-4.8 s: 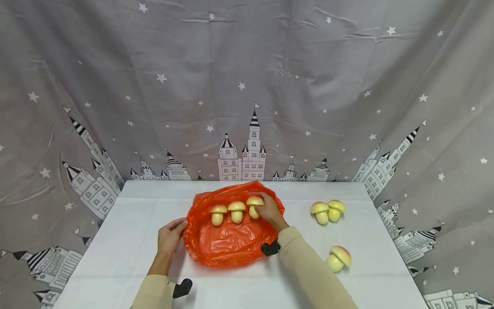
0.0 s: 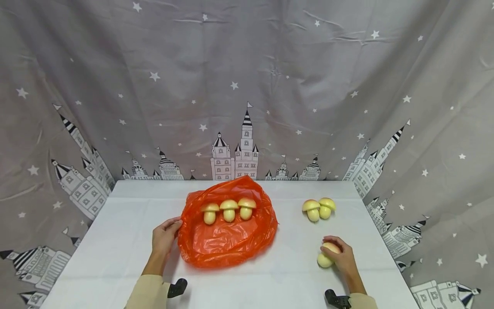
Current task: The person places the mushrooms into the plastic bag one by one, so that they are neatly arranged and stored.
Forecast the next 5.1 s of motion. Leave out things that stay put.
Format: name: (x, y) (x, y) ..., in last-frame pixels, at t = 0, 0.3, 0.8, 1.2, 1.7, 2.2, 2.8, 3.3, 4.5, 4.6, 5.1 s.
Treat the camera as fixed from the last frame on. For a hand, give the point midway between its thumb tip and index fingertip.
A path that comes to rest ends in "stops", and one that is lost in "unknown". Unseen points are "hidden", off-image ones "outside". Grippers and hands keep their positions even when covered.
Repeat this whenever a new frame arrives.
yellow toy mushroom: (329, 254) (326, 251) (319, 251) (315, 245) (307, 237) (302, 232) (283, 225) (265, 222) (235, 221) (233, 222) (226, 222)
right hand: (312, 241) (310, 242) (310, 241) (306, 236) (297, 228) (292, 225) (274, 219) (256, 214) (226, 214) (224, 215) (217, 216)

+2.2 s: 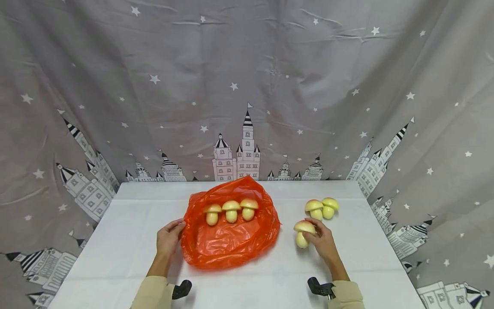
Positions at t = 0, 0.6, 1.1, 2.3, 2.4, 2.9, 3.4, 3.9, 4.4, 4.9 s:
yellow toy mushroom: (304, 233) (285, 226) (266, 222) (236, 222) (234, 222) (228, 223) (216, 227) (210, 232) (207, 235) (207, 237)
right hand: (294, 225) (276, 219) (258, 215) (228, 215) (226, 216) (218, 216) (206, 220) (200, 226) (196, 229) (197, 232)

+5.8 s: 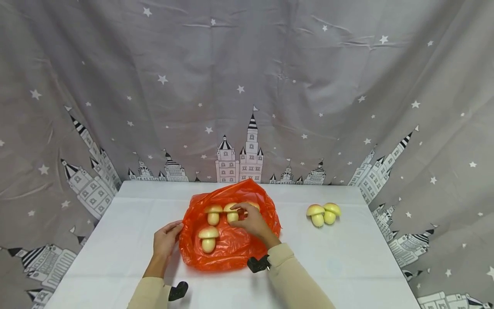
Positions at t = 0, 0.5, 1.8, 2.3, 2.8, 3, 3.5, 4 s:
yellow toy mushroom: (316, 215) (316, 215) (316, 215) (318, 210) (317, 209) (315, 210) (307, 214) (300, 218)
right hand: (221, 215) (246, 210) (300, 204) (304, 205) (303, 205) (303, 205) (297, 207) (288, 212)

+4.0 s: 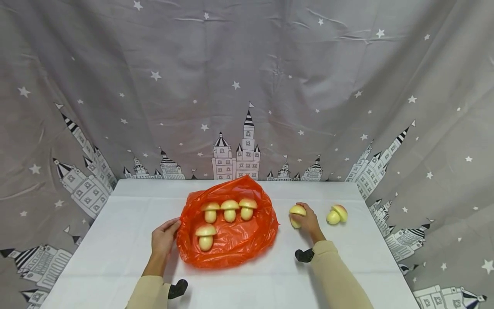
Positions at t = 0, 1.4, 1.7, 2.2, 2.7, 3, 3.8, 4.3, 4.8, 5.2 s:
yellow toy mushroom: (297, 215) (291, 213) (292, 210) (291, 206) (283, 206) (274, 208) (252, 212) (240, 218) (231, 222) (225, 230)
right hand: (285, 209) (280, 206) (280, 202) (280, 199) (272, 199) (264, 201) (239, 206) (229, 212) (219, 216) (216, 222)

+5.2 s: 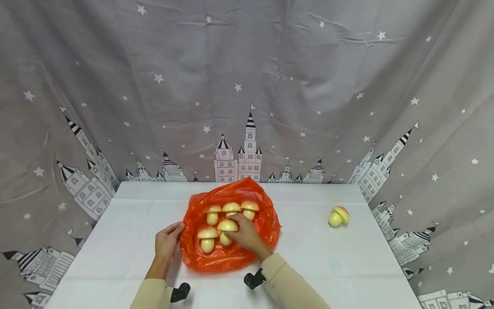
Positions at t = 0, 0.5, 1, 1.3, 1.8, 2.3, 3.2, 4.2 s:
right hand: (217, 224) (212, 228) (210, 229) (218, 223) (238, 210) (261, 201) (307, 195) (325, 202)

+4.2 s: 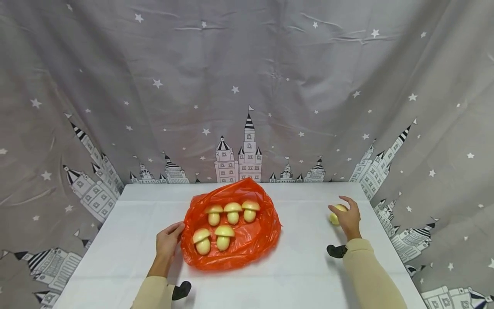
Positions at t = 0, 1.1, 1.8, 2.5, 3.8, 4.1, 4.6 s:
yellow toy mushroom: (338, 214) (338, 215) (326, 218) (312, 222) (292, 219) (289, 219) (282, 217)
right hand: (325, 200) (330, 208) (319, 212) (305, 215) (286, 213) (282, 213) (275, 209)

